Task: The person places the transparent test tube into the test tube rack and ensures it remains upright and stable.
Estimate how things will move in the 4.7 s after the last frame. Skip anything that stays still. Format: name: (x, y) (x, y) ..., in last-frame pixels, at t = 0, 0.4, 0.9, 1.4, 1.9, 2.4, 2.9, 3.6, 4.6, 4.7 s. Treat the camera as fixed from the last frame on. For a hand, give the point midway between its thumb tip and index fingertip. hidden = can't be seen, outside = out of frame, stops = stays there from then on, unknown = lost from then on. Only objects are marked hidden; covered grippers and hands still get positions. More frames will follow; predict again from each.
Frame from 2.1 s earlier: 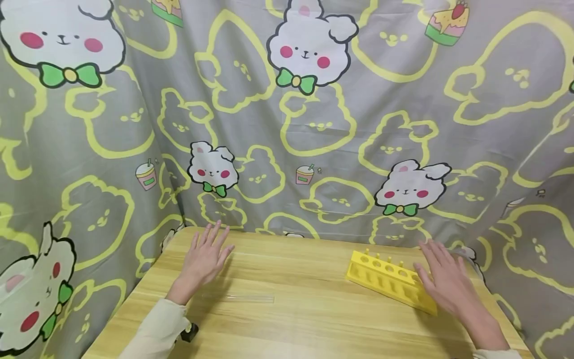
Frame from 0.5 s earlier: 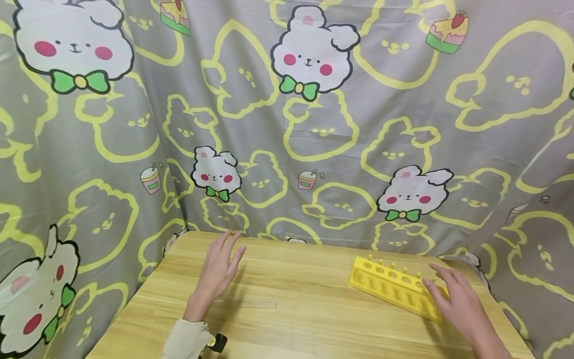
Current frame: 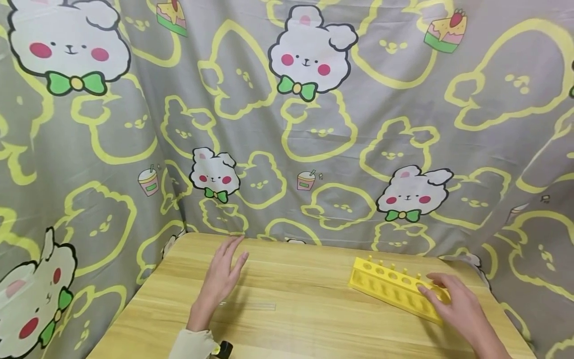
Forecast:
left hand: (245, 247) (254, 250) (265, 250) (275, 250) (287, 250) (301, 251) (314, 254) (332, 254) (353, 263) (355, 264)

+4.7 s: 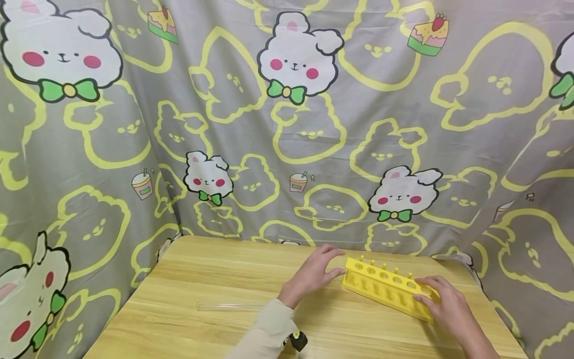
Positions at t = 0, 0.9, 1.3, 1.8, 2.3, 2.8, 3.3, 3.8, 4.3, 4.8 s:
yellow test tube rack: (388, 286) (388, 287) (389, 289) (389, 289) (389, 290) (389, 291) (387, 288) (383, 288) (377, 287) (372, 284)
left hand: (346, 264) (365, 271) (370, 273) (369, 273) (368, 273) (368, 273) (366, 272) (362, 272) (357, 271) (350, 271)
right hand: (419, 293) (418, 293) (418, 294) (417, 294) (417, 294) (417, 294) (414, 292) (410, 289) (404, 287) (396, 286)

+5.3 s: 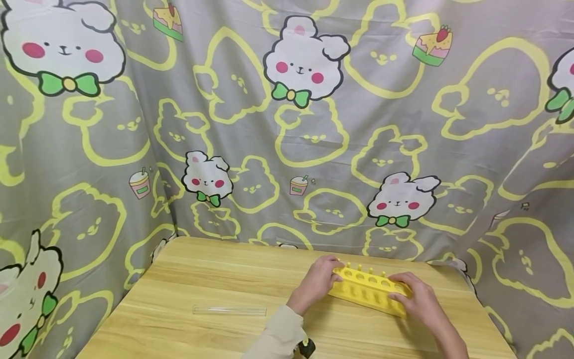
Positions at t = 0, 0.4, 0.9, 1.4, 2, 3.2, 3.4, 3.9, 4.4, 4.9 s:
yellow test tube rack: (366, 288) (361, 287) (355, 286) (348, 286) (342, 286) (330, 285) (327, 284) (323, 284) (319, 281) (319, 281)
left hand: (345, 275) (340, 275) (334, 275) (328, 276) (322, 276) (308, 276) (306, 275) (302, 275) (298, 273) (297, 273)
right hand: (391, 290) (385, 288) (378, 287) (372, 287) (365, 286) (352, 283) (350, 283) (345, 282) (342, 281) (341, 280)

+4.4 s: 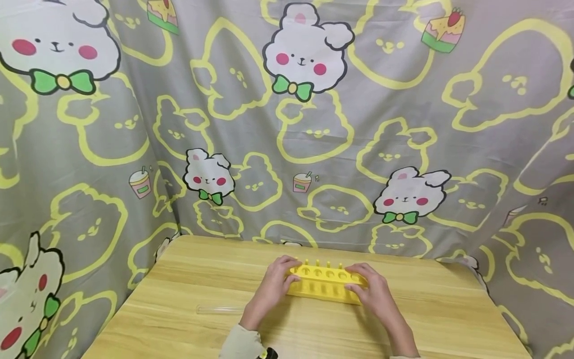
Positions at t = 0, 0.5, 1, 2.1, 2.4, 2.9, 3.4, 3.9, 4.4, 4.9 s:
left hand: (302, 273) (301, 273) (299, 273) (270, 284) (262, 287) (251, 298) (247, 311) (245, 317) (243, 315) (243, 312)

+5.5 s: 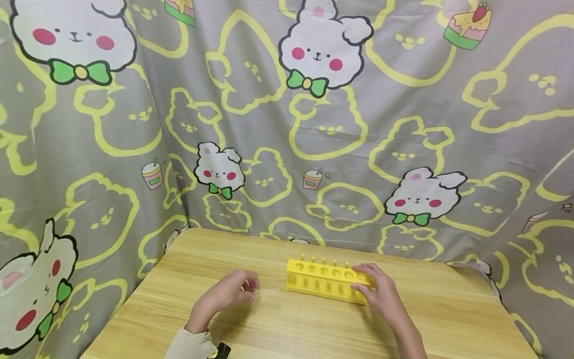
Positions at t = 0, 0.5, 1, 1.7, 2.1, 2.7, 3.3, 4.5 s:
transparent test tube: (247, 292) (249, 283) (251, 276) (254, 270) (255, 265) (258, 258) (266, 251) (278, 244)
left hand: (256, 298) (258, 288) (257, 278) (257, 268) (257, 261) (261, 255) (269, 245) (281, 239)

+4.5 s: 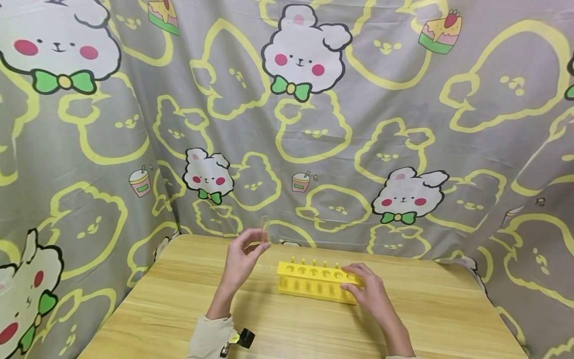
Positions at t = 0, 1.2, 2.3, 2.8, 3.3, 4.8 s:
transparent test tube: (265, 246) (277, 244) (285, 244) (289, 243) (293, 243) (302, 246)
left hand: (269, 241) (279, 241) (289, 241) (293, 240) (296, 241) (305, 243)

